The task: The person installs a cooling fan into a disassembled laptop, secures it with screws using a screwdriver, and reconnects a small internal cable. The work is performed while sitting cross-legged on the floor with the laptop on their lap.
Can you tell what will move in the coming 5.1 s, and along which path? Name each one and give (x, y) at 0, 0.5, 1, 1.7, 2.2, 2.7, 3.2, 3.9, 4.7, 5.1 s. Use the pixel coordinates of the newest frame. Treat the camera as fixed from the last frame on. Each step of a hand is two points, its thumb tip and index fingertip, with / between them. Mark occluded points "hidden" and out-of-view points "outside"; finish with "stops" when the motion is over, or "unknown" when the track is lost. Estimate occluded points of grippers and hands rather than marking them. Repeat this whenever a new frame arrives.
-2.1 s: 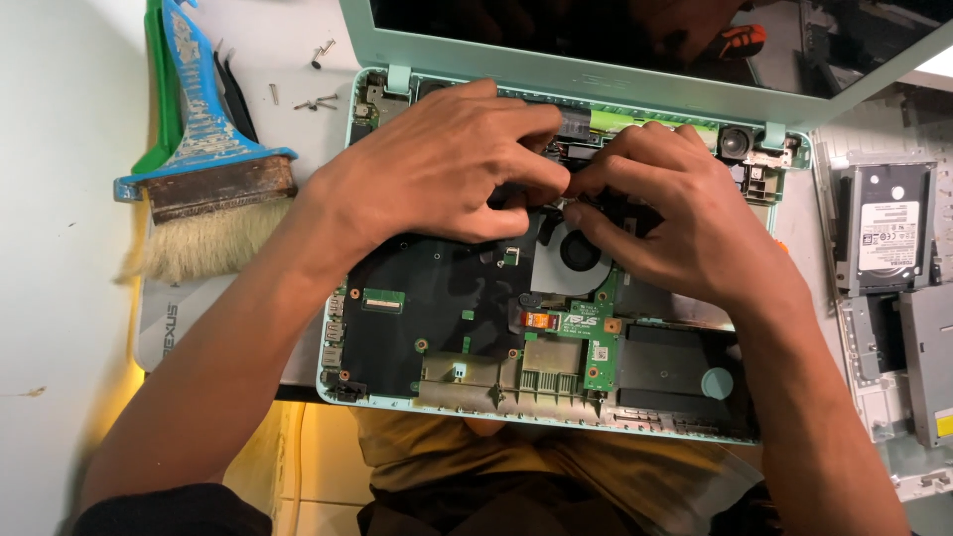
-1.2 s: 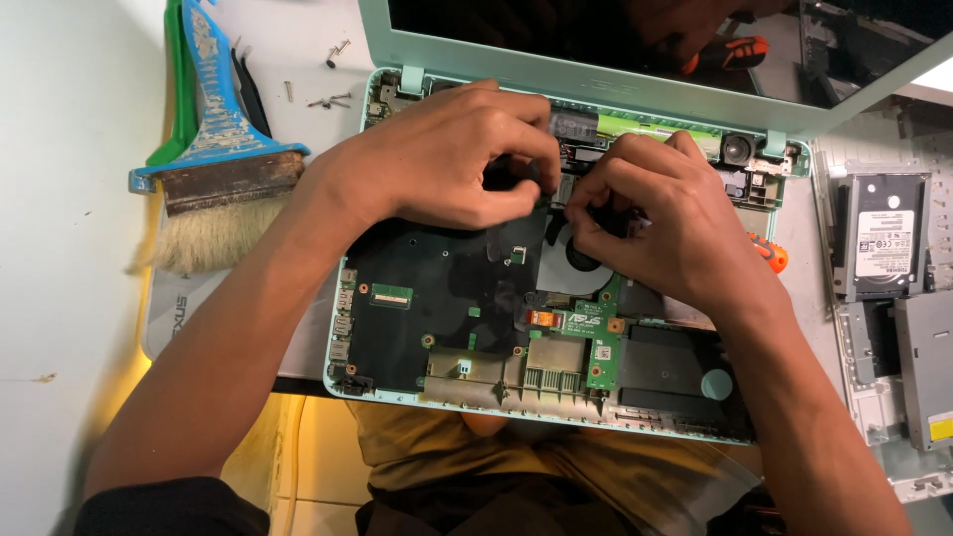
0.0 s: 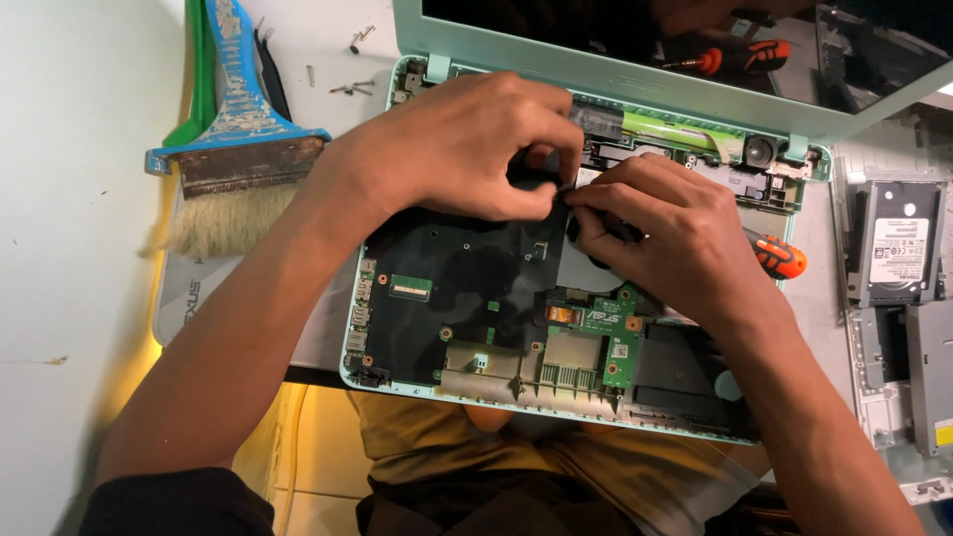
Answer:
left hand: (539, 189)/(549, 177) (529, 180)/(538, 184) (525, 177)/(533, 186) (505, 109)/(455, 99) (475, 111)/(447, 109) (541, 183)/(532, 181) (515, 161)/(528, 160) (523, 168)/(522, 167) (523, 177)/(526, 176) (524, 178)/(525, 177)

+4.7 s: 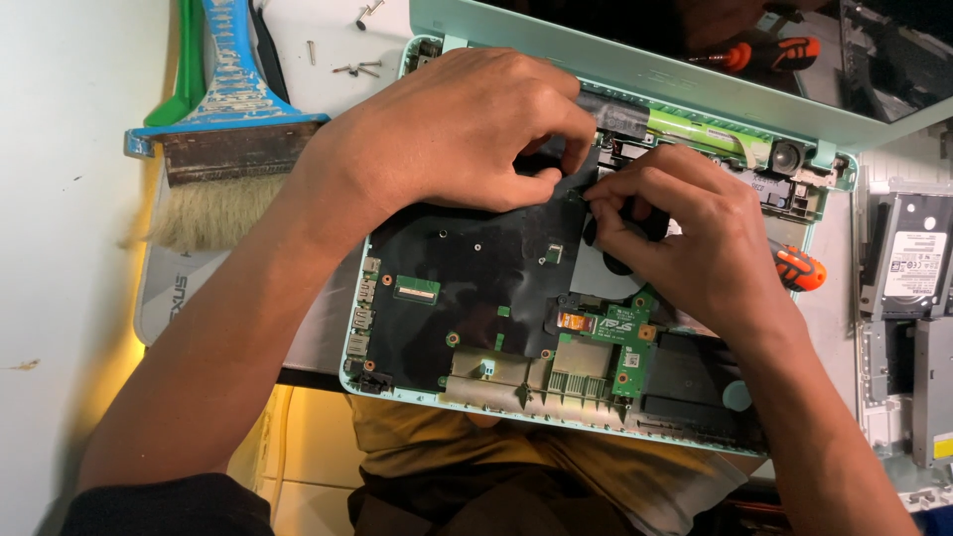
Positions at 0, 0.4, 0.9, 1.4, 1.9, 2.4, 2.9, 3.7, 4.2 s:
left hand: (542, 172)/(546, 172) (543, 174)/(544, 173) (544, 171)/(544, 173) (541, 172)/(542, 171) (542, 171)/(545, 174) (542, 173)/(548, 174) (552, 181)/(551, 184) (552, 193)/(561, 181) (555, 194)/(561, 185)

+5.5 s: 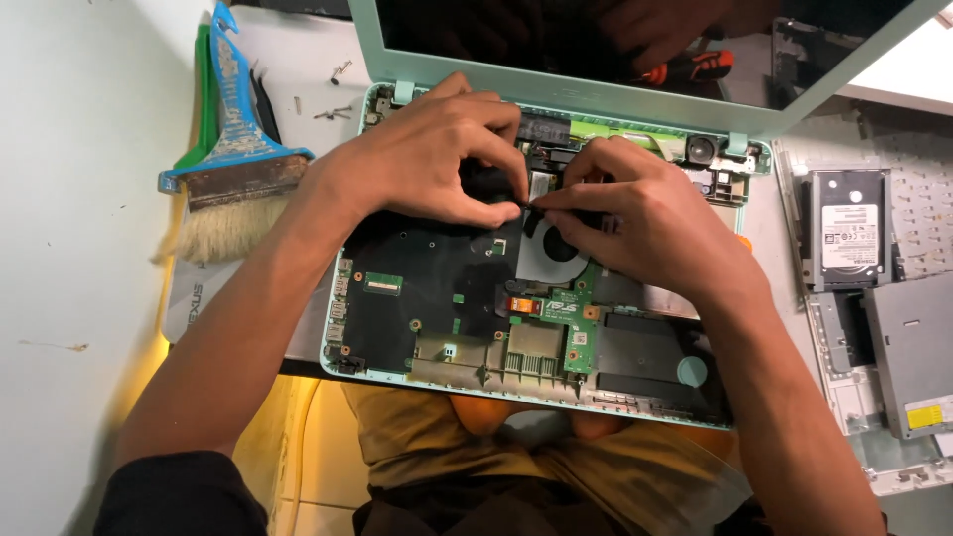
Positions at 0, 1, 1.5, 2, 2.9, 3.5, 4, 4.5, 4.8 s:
orange and black screwdriver: (742, 243) (742, 243) (742, 243) (742, 243) (742, 243) (667, 212) (663, 159) (653, 169) (654, 165)
left hand: (508, 209)/(508, 201) (515, 186)/(518, 181) (519, 156)/(532, 150) (532, 195)/(532, 175) (525, 195)/(541, 191) (518, 197)/(533, 188) (513, 224)/(531, 207) (511, 263)/(523, 203) (498, 284)/(516, 221)
right hand: (561, 216)/(541, 203) (578, 223)/(552, 181) (617, 198)/(597, 169) (629, 194)/(605, 169) (651, 238)/(688, 219) (680, 243)/(687, 204) (683, 169)/(674, 151) (670, 174)/(664, 165) (671, 171)/(662, 159)

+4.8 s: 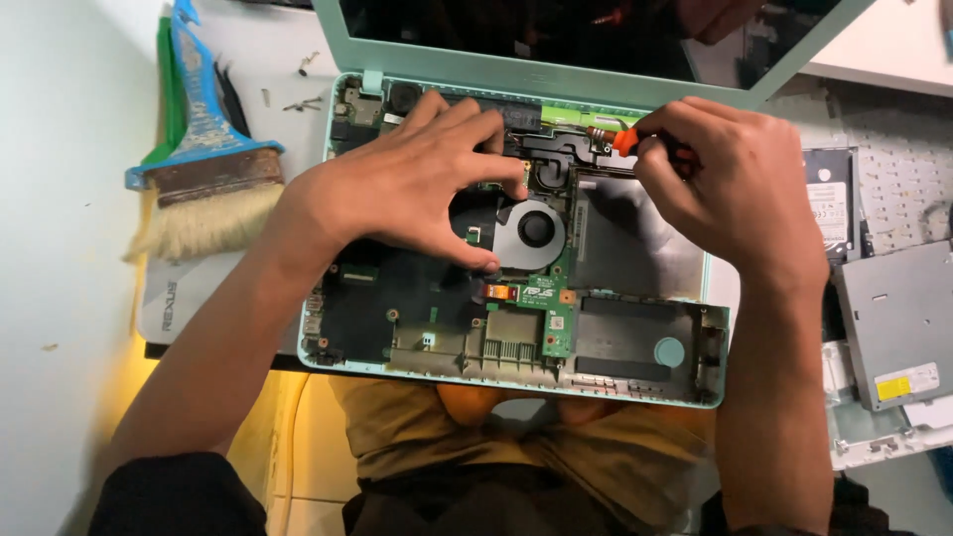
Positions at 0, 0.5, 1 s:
orange and black screwdriver: (637, 143) (615, 160) (622, 152)
left hand: (486, 259)/(504, 197) (449, 299)/(442, 290) (306, 96)/(296, 86)
right hand: (653, 148)/(645, 137) (654, 145)/(648, 139) (672, 140)/(660, 130)

